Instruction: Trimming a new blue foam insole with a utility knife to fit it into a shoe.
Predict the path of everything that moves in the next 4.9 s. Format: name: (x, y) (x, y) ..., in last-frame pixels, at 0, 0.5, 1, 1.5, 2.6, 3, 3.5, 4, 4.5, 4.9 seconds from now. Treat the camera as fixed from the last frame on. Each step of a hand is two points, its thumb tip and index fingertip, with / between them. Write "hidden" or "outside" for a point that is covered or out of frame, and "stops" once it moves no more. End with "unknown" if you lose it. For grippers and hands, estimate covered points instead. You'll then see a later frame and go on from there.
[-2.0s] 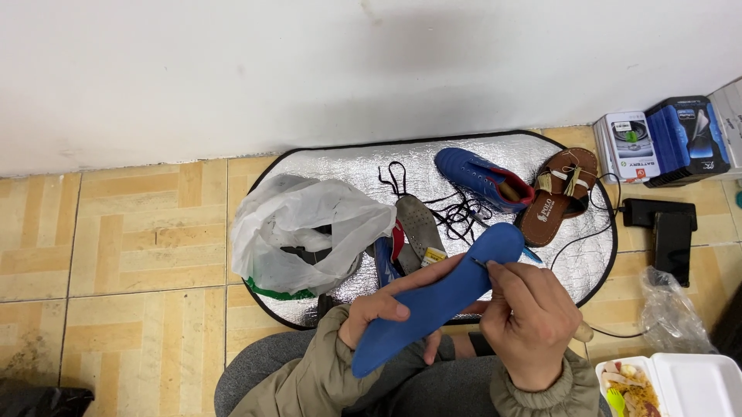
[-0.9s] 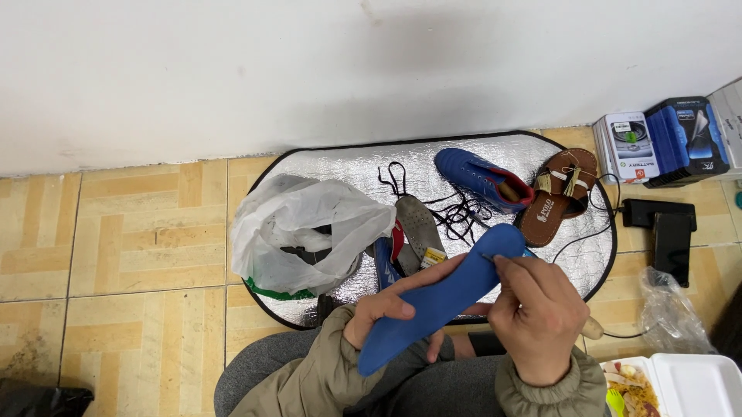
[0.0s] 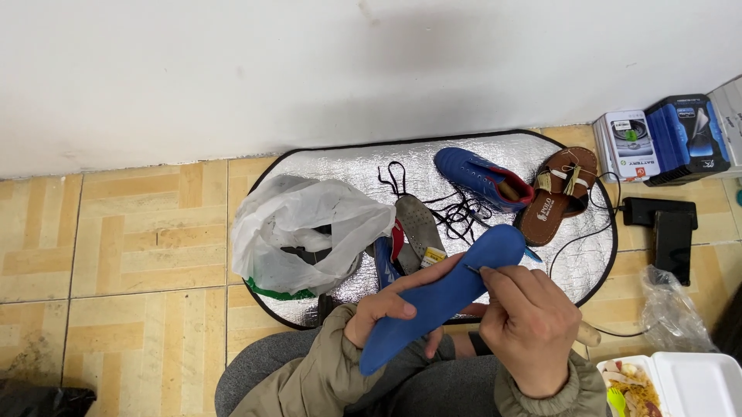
blue foam insole: (441, 300) (442, 299) (439, 300) (430, 289) (428, 281) (427, 275) (427, 271) (429, 281) stops
wooden-handled metal blade tool: (478, 271) (486, 263) (474, 269) (443, 278) (441, 272) (428, 279) (420, 281) (445, 268) (529, 243) (508, 247)
left hand: (407, 310)/(460, 257) (408, 314)/(459, 256) (402, 310)/(455, 257) (400, 301)/(450, 246) (398, 271)/(444, 239) (400, 275)/(441, 229) (398, 277)/(441, 227) (400, 278)/(444, 238) (395, 290)/(446, 241) (401, 307)/(444, 239)
right hand: (503, 294)/(486, 274) (509, 280)/(493, 266) (499, 297)/(482, 273) (452, 314)/(451, 279) (456, 305)/(450, 274) (444, 308)/(435, 279) (437, 305)/(427, 282) (466, 293)/(452, 269) (528, 248)/(527, 236) (517, 268)/(505, 243)

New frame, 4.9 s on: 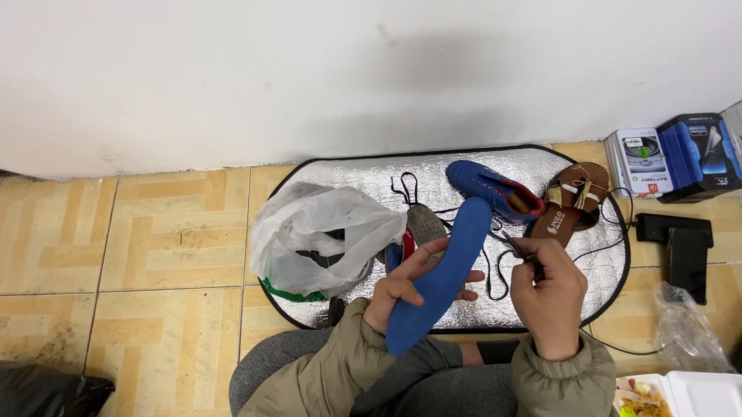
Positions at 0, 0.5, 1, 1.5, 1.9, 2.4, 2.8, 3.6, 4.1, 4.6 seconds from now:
blue foam insole: (445, 278) (442, 290) (452, 292) (448, 273) (447, 281) (452, 270) stops
wooden-handled metal blade tool: (519, 249) (510, 262) (493, 282) (478, 277) (463, 273) hidden hidden hidden hidden hidden
left hand: (415, 302)/(457, 239) (443, 299)/(460, 252) (450, 282)/(455, 268) (438, 279)/(450, 253) (438, 285)/(457, 250) (442, 288)/(463, 258) stops
right hand: (527, 269)/(516, 244) (507, 274)/(499, 246) (474, 285)/(475, 292) (479, 276)/(472, 258) (468, 278)/(470, 273) (456, 287)/(451, 272) (456, 287)/(451, 272) (461, 283)/(456, 268) (459, 282)/(456, 269) (455, 288)/(450, 274)

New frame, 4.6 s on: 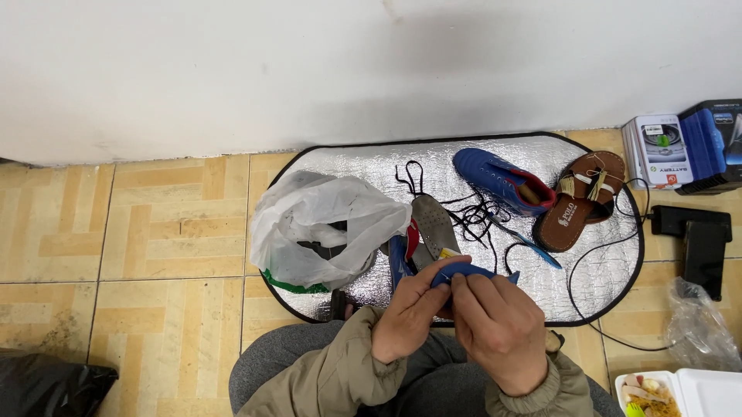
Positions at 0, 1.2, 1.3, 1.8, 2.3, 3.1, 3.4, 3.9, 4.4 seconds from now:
right hand: (460, 293)/(455, 278) (463, 292)/(465, 285) (460, 294)/(461, 289) (461, 288)/(463, 284) (460, 287)/(461, 282) (459, 292)/(461, 291) (458, 293)/(461, 292) (459, 290)/(462, 289) (459, 291)/(466, 287)

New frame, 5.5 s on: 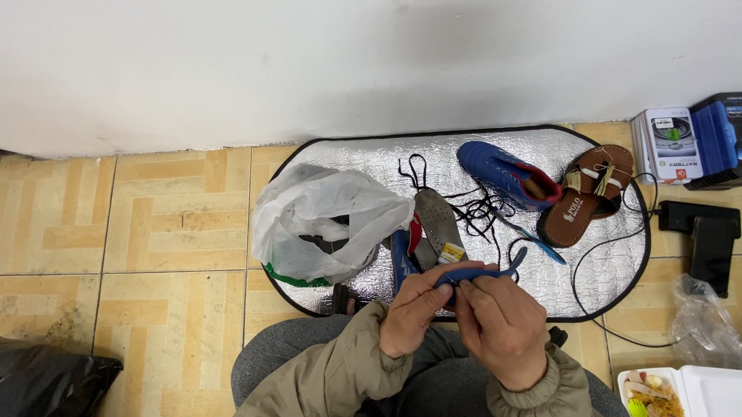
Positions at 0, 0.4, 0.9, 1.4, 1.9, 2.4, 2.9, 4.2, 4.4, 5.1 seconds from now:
right hand: (462, 289)/(465, 288) (462, 289)/(465, 288) (462, 286)/(466, 283) (462, 289)/(469, 284) (463, 290)/(467, 287) (465, 289)/(470, 284) (472, 284)/(480, 282) (466, 284)/(470, 281) (469, 281)/(477, 279) (467, 279)/(475, 277)

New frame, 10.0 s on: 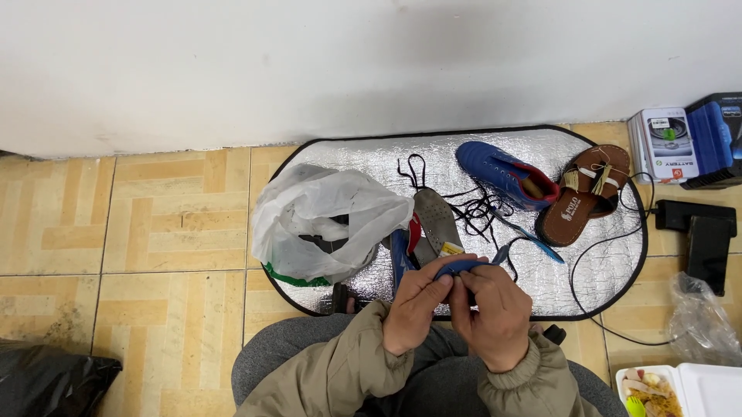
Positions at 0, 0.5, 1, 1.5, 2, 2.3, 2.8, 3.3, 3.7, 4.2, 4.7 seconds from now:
blue foam insole: (460, 266) (461, 267) (461, 265) (464, 267) (462, 266) (461, 265) (469, 301) (465, 302) (465, 308) (469, 321) (470, 320)
wooden-handled metal blade tool: hidden hidden hidden hidden hidden hidden hidden (489, 299) (475, 316) (490, 304) (495, 299)
left hand: (449, 279)/(474, 259) (450, 277)/(474, 260) (450, 279)/(475, 258) (449, 279)/(474, 260) (448, 277)/(473, 258) (450, 277)/(473, 258) (444, 270)/(452, 258) (446, 275)/(450, 263) (446, 279)/(447, 276) (445, 270)/(445, 267) (424, 252)/(420, 258)
right hand: (457, 279)/(465, 278) (462, 279)/(468, 277) (461, 277)/(469, 275) (456, 283)/(461, 278) (456, 280)/(463, 276) (462, 275)/(471, 273) (468, 280)/(476, 263) (472, 297)/(471, 279) (472, 314)/(470, 291) (471, 301)/(470, 292) (469, 297)/(470, 300)

